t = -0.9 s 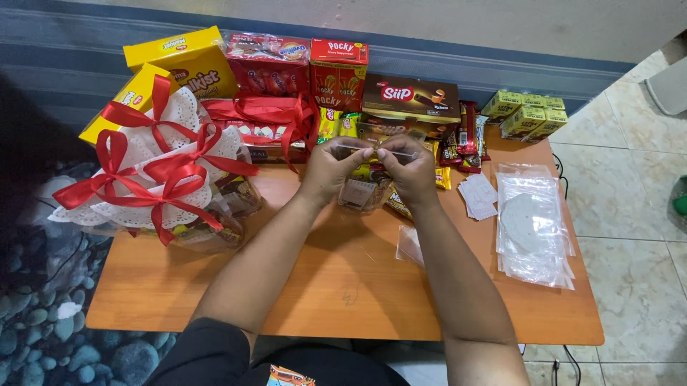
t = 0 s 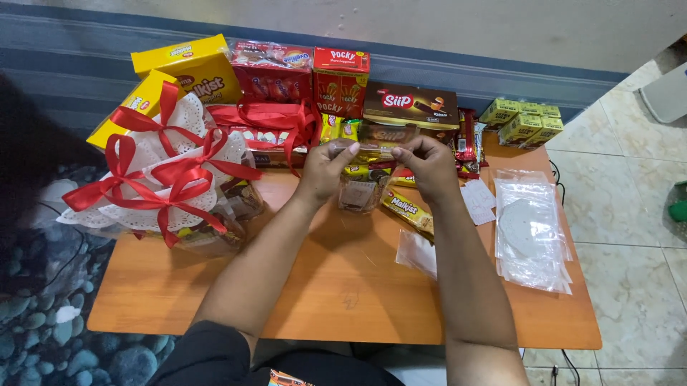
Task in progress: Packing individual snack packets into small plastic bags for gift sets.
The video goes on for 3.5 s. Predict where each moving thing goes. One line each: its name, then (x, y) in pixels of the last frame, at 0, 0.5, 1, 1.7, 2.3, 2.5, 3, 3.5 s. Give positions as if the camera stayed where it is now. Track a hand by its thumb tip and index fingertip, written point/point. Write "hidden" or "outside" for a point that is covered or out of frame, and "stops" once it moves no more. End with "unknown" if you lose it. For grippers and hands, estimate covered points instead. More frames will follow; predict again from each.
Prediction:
left hand: (359, 145)/(361, 147) (347, 138)/(352, 146) (367, 149)/(360, 147) (335, 135)/(349, 150) (335, 148)/(323, 126) (343, 175)/(321, 149) (394, 257)/(405, 253) (387, 255)/(397, 254)
right hand: (392, 150)/(399, 150) (399, 147)/(401, 151) (376, 159)/(383, 149) (402, 141)/(383, 144) (436, 138)/(397, 128) (468, 163)/(438, 149) (518, 231)/(521, 226) (512, 241)/(531, 230)

